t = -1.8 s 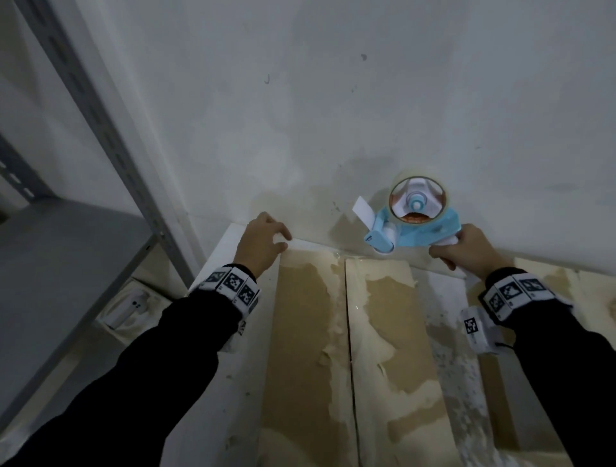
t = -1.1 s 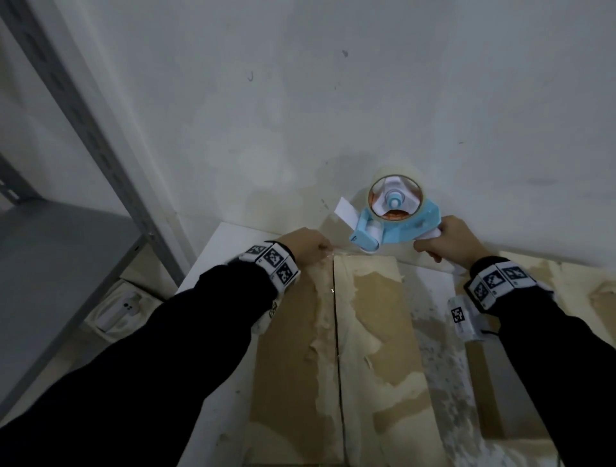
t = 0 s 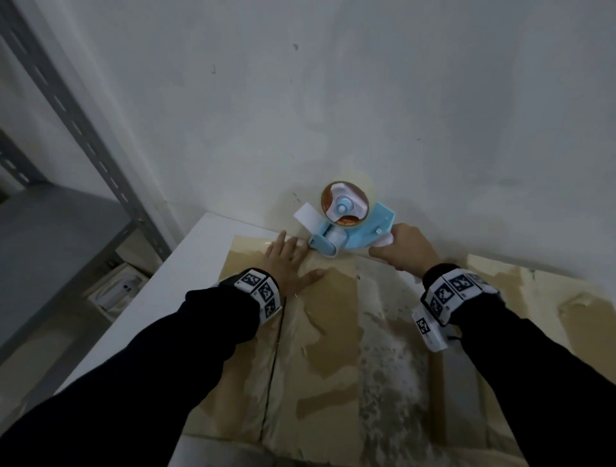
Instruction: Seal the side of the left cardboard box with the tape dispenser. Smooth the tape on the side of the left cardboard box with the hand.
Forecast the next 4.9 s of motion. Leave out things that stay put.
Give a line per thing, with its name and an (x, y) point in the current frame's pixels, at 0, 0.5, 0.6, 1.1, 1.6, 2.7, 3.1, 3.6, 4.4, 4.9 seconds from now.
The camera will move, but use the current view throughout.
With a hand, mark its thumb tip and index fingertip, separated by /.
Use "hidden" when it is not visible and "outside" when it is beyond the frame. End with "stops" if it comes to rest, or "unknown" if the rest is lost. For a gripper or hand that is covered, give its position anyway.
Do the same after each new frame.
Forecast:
blue and white tape dispenser: (346, 225) (350, 225) (354, 227) (409, 234) (423, 253) (433, 406) (382, 375) (329, 339) stops
left hand: (321, 270)/(307, 238) (314, 253)/(300, 252) (314, 253)/(303, 245) (322, 254)/(316, 247) (319, 255)/(316, 244) (274, 299)/(240, 248) (255, 303)/(230, 249) (254, 254)/(242, 231) (245, 227)/(252, 238) (245, 224)/(256, 237)
right hand: (369, 250)/(384, 253) (368, 245)/(380, 246) (372, 247)/(383, 246) (425, 254)/(444, 256) (431, 277)/(447, 275) (414, 372)/(427, 370) (384, 353)/(399, 365) (393, 309)/(400, 324) (251, 229)/(260, 238) (253, 227)/(257, 234)

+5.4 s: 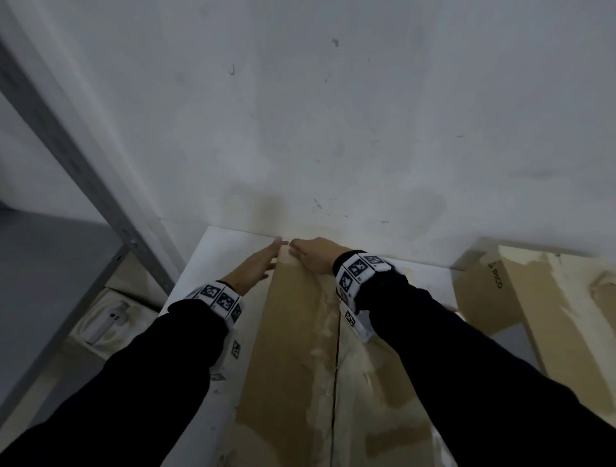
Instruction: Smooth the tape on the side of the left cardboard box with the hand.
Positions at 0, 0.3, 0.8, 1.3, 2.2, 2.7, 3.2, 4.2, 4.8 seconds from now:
blue and white tape dispenser: (449, 369) (449, 369) (449, 369) (449, 369) (449, 369) (449, 369) (449, 369) (449, 369) (494, 386)
left hand: (282, 239)/(292, 246) (288, 240)/(298, 245) (288, 240)/(296, 252) (318, 254)/(333, 234) (294, 248)/(294, 253) (293, 246)/(291, 254) (288, 249)/(283, 243) (292, 255)/(280, 255) (289, 281)/(275, 275)
right hand: (292, 250)/(294, 251) (293, 249)/(292, 249) (363, 260)/(358, 261) (399, 266)/(399, 279) (397, 266)/(390, 256) (355, 295)/(344, 267) (384, 290)/(395, 263) (431, 318)/(443, 337) (424, 342)/(438, 357)

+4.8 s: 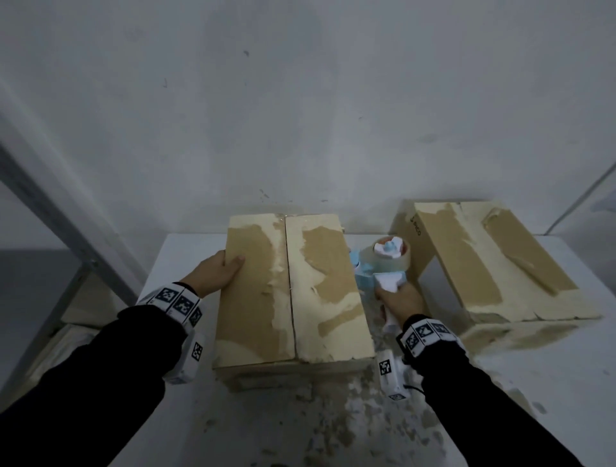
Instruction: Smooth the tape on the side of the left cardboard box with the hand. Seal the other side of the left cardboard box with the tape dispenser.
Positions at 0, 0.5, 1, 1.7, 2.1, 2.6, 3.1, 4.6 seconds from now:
blue and white tape dispenser: (383, 270) (409, 184) (367, 202) (299, 367) (337, 410) (308, 425) (300, 417) (309, 428)
left hand: (244, 254)/(232, 256) (292, 194)/(294, 202) (307, 206)/(323, 214) (236, 319)/(237, 322) (229, 349)/(224, 352) (211, 355)/(206, 367) (218, 354)/(210, 365) (233, 368)/(232, 366)
right hand: (367, 288)/(382, 301) (383, 221)/(392, 236) (357, 228)/(365, 243) (304, 315)/(321, 320) (315, 338)/(328, 337) (293, 349)/(306, 347) (294, 346)/(309, 349) (296, 360)/(307, 355)

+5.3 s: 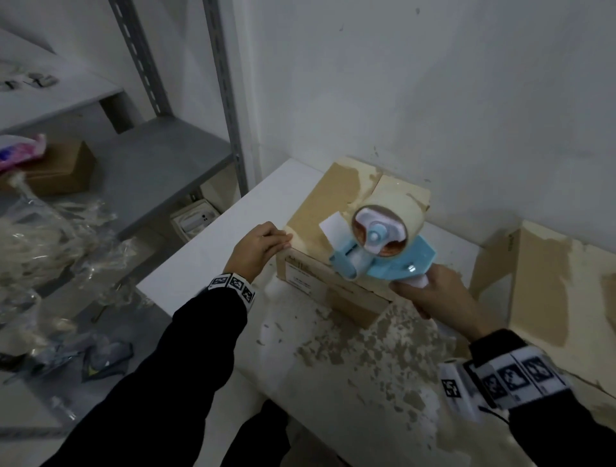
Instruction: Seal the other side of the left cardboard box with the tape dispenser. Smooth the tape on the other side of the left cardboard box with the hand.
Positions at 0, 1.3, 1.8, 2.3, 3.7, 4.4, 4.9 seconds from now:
blue and white tape dispenser: (381, 248) (462, 293) (462, 311) (461, 327) (383, 291) stops
left hand: (285, 244)/(286, 238) (325, 263)/(339, 255) (330, 263)/(339, 254) (330, 264)/(339, 255) (293, 227)/(304, 220) (292, 210)/(307, 204) (293, 209)/(308, 204)
right hand: (393, 281)/(402, 283) (464, 321)/(472, 326) (473, 334)/(472, 327) (457, 353)/(465, 361) (401, 263)/(412, 287) (295, 246)/(276, 222) (297, 244)/(289, 215)

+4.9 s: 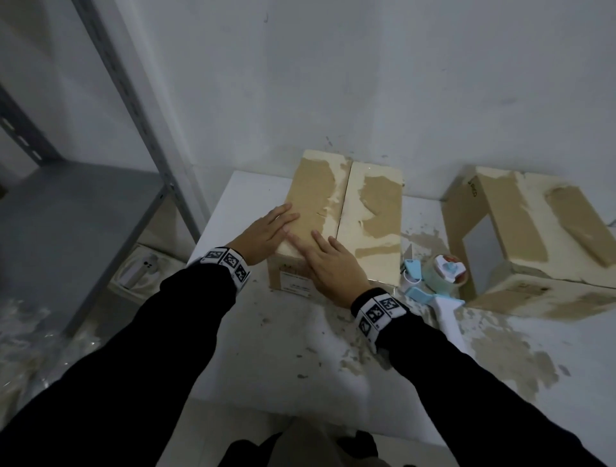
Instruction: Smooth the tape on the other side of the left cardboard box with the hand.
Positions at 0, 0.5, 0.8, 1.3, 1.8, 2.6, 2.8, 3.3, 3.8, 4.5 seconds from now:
blue and white tape dispenser: (435, 287) (435, 287) (435, 287) (435, 287) (435, 287) (435, 287) (435, 287) (435, 287) (435, 287) (469, 266)
cardboard box with torn patches: (339, 221) (339, 221) (339, 221) (339, 221) (339, 221) (339, 221) (342, 222) (327, 212) (315, 201) (315, 201)
left hand: (288, 227)/(296, 216) (288, 226)/(298, 214) (290, 227)/(300, 215) (291, 226)/(301, 214) (291, 226)/(302, 215) (304, 235)/(308, 223) (306, 256)/(308, 223) (294, 240)/(292, 211) (291, 221)/(286, 205) (369, 231)/(374, 227)
right hand: (307, 262)/(288, 236) (342, 267)/(346, 252) (353, 269)/(351, 251) (380, 271)/(384, 249) (392, 280)/(395, 251) (374, 271)/(372, 249) (382, 269)/(378, 244) (367, 249)/(382, 222) (429, 276)/(461, 280) (438, 309)/(440, 313)

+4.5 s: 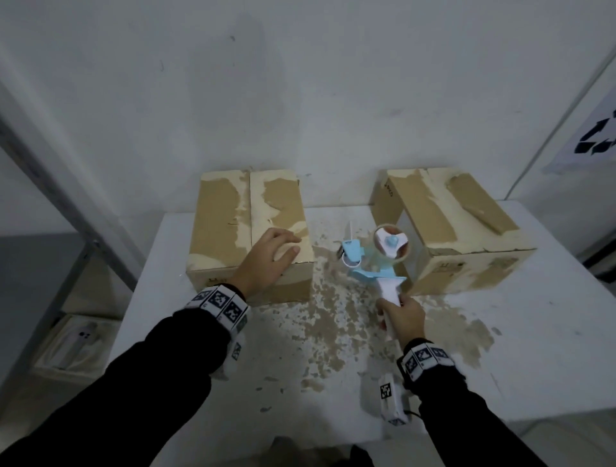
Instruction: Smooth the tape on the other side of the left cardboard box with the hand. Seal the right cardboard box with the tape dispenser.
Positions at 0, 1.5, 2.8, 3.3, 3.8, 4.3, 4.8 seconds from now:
blue and white tape dispenser: (379, 260) (549, 182) (596, 162) (533, 138) (501, 143) (496, 147) (487, 151)
left hand: (296, 247)/(301, 242) (469, 211)/(468, 214) (452, 172)/(443, 175) (430, 167)/(416, 158) (420, 180)/(413, 172) (415, 175)/(416, 178) (424, 187)/(418, 185)
right hand: (378, 305)/(382, 308) (506, 224)/(516, 214) (523, 216)/(532, 213) (481, 193)/(479, 195) (464, 201)/(466, 205) stops

